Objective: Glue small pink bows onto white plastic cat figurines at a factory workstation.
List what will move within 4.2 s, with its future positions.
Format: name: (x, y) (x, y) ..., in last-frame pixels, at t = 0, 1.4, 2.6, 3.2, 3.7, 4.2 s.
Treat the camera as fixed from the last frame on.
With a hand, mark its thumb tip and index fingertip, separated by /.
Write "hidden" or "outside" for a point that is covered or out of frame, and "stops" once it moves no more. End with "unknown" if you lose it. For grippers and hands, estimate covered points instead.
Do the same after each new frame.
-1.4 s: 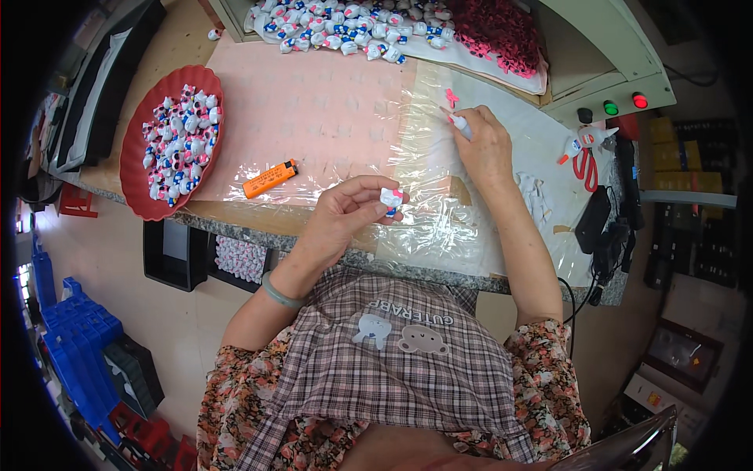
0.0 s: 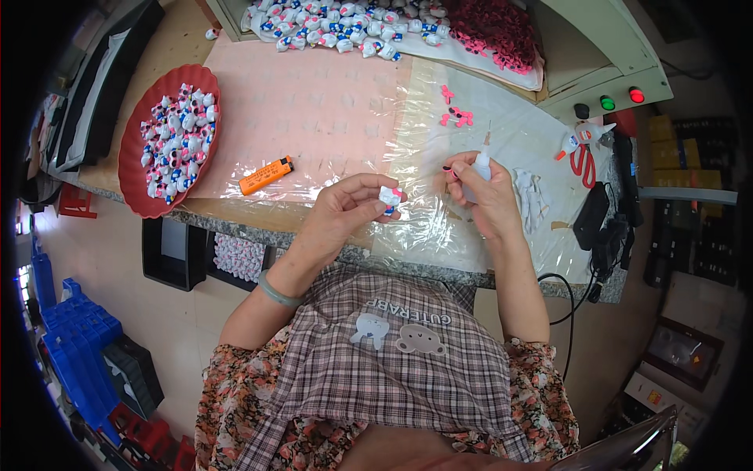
small translucent glue bottle: (479, 172) (456, 202) (449, 218) (444, 230) (440, 232) (436, 231)
white plastic cat figurine: (391, 200) (404, 231) (403, 218) (401, 221) (399, 229) (397, 220)
tiny pink and black bow-shaped piece: (449, 171) hidden (407, 225) (409, 221) (406, 229) (404, 219)
left hand: (384, 206)/(394, 187) (396, 235)/(413, 213) (397, 228)/(404, 201) (400, 232)/(406, 209) (395, 237)/(405, 217) (395, 230)/(401, 206)
right hand: (454, 165)/(448, 165) (423, 209)/(425, 200) (418, 224)/(421, 223) (411, 229)/(421, 226) (408, 233)/(420, 218) (408, 228)/(415, 212)

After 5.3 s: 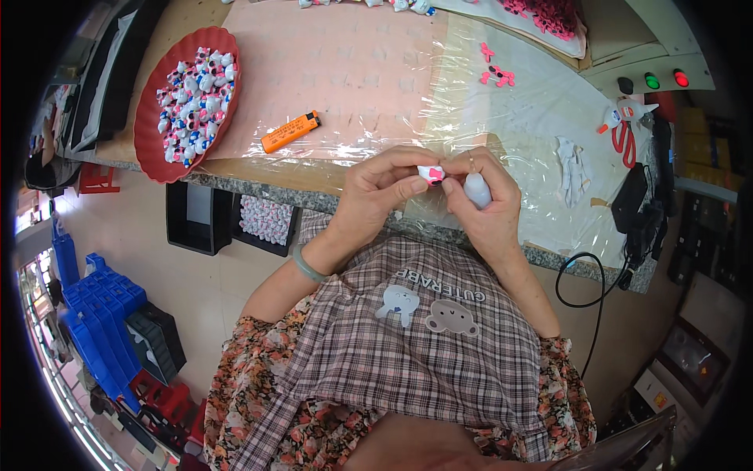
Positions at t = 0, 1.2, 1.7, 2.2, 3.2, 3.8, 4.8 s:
small translucent glue bottle: (476, 190) (490, 181) (502, 183) (519, 173) (541, 173) (531, 182) (534, 188)
white plastic cat figurine: (424, 7) (424, 7) (430, 20) (435, 141) (441, 163) stops
left hand: (423, 181)/(432, 159) (383, 19)/(397, 3) (427, 27)/(440, 15) (432, 151)/(440, 117) (437, 177)/(445, 140) (440, 181)/(447, 150) (440, 182)/(442, 153)
right hand: (444, 182)/(450, 171) (460, 172)/(461, 166) (473, 178)/(477, 161) (504, 174)/(512, 149) (545, 175)/(551, 134) (533, 187)/(543, 148) (527, 193)/(547, 159)

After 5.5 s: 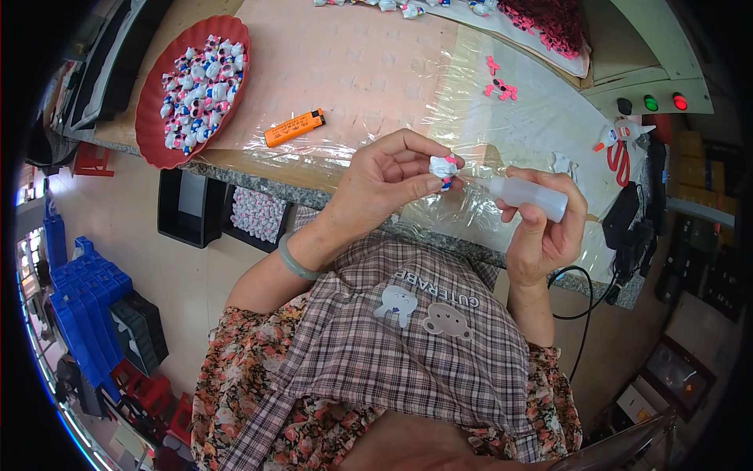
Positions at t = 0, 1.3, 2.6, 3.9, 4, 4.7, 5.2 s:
small translucent glue bottle: (531, 197) (529, 197) (502, 99) (492, 177) (492, 178) (482, 194) (473, 195)
white plastic cat figurine: (445, 170) (443, 171) (423, 160) (440, 174) (439, 174) (437, 179) (431, 178)
tiny pink and black bow-shaped piece: hidden (490, 90) hidden (444, 179) stops
left hand: (441, 180)/(447, 155) (436, 175)/(452, 154) (414, 164)/(427, 142) (429, 184)/(440, 155) (430, 184)/(441, 156) (437, 189)/(443, 166) (432, 185)/(439, 166)
right hand: (523, 204)/(542, 172) (526, 201)/(542, 169) (496, 100)/(497, 87) (452, 183)/(469, 171) (452, 183)/(469, 171) (450, 184)/(464, 170) (438, 185)/(452, 178)

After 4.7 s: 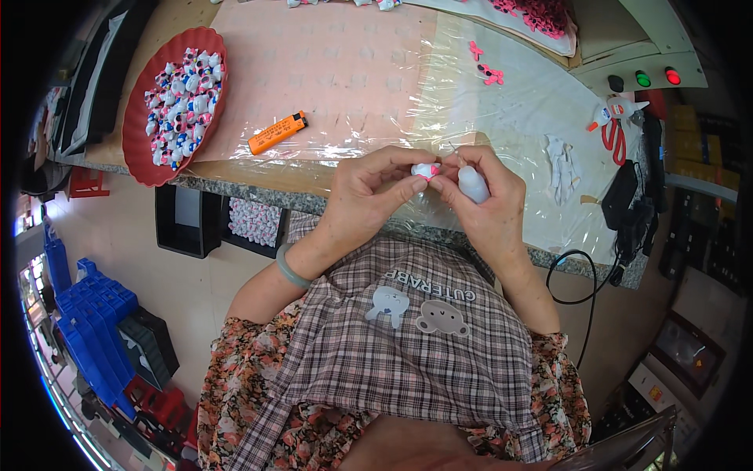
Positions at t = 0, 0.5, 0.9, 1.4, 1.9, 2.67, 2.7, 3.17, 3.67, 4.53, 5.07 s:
small translucent glue bottle: (473, 184) (464, 185) (466, 178) (458, 181) (456, 186) (482, 172) (482, 172) (489, 179) (490, 180) (508, 177) (540, 164)
white plastic cat figurine: (425, 172) (419, 171) (418, 167) (417, 171) (420, 174) (407, 165) (405, 164) (223, 103) hidden hidden hidden
white plastic cat figurine: (387, 4) (387, 4) (387, 4) (387, 4) (387, 4) (387, 4) (387, 4) (387, 4) outside (431, 139) (435, 167)
tiny pink and black bow-shaped piece: (434, 171) (430, 171) (428, 165) (427, 169) (429, 172) (405, 161) (404, 159) (229, 100) hidden hidden hidden
left hand: (425, 182)/(430, 158) (420, 178)/(425, 159) (416, 176)/(422, 150) (415, 181)/(420, 155) (417, 184)/(423, 162) (389, 156)/(413, 135) (387, 154)/(412, 134) (225, 111)/(213, 86) (372, 17)/(379, 2) (415, 140)/(432, 119) (421, 168)/(444, 141)
right hand: (439, 176)/(453, 160) (427, 178)/(440, 169) (428, 175)/(435, 161) (431, 177)/(439, 167) (428, 179)/(439, 168) (449, 170)/(446, 146) (449, 169)/(446, 147) (459, 174)/(456, 160) (459, 175)/(456, 164) (492, 180)/(501, 155) (528, 168)/(538, 132)

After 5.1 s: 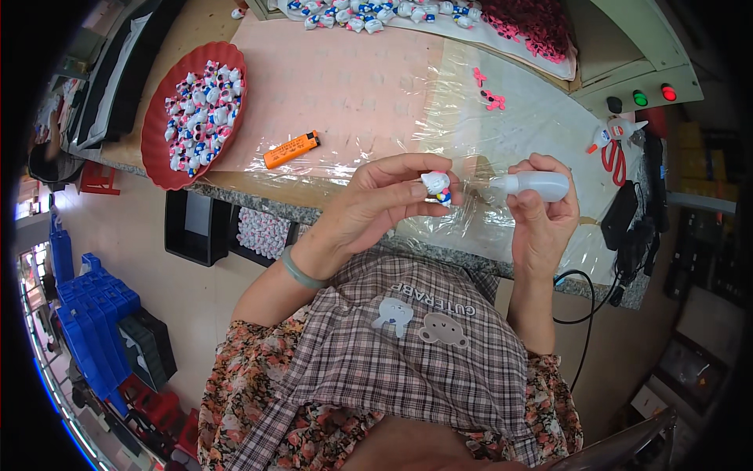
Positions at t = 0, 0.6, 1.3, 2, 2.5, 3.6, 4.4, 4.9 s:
small translucent glue bottle: (535, 185) (528, 205) (519, 211) (516, 217) (516, 216) (523, 214) (518, 216) (547, 186)
left hand: (424, 188)/(446, 164) (434, 195)/(448, 164) (436, 199)/(450, 176) (434, 194)/(443, 173) (433, 195)/(441, 171) (430, 196)/(446, 174) (426, 193)/(445, 170) (420, 190)/(438, 166)
right hand: (523, 189)/(534, 155) (531, 212)/(539, 172) (517, 220)/(531, 184) (510, 225)/(530, 189) (510, 225)/(528, 189) (522, 220)/(537, 189) (513, 223)/(530, 190) (531, 185)/(553, 165)

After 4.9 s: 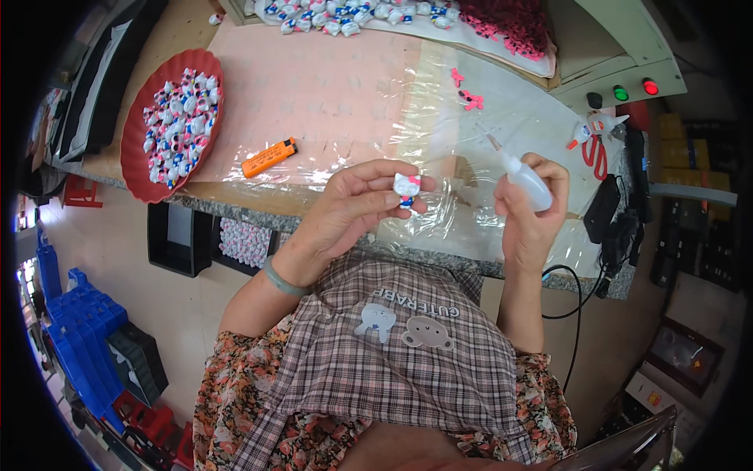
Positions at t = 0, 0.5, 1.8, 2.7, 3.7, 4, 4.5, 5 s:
small translucent glue bottle: (528, 185) (502, 124) (483, 177) (460, 198) (444, 204) (444, 206) (437, 206) (440, 201)
tiny pink and black bow-shaped piece: (475, 104) (475, 104) (446, 173) (421, 193) (411, 191) stops
right hand: (512, 184)/(534, 163) (488, 123)/(491, 114) (449, 180)/(445, 170) (426, 199)/(441, 189) (407, 200)/(418, 192) (412, 196)/(419, 182) stops

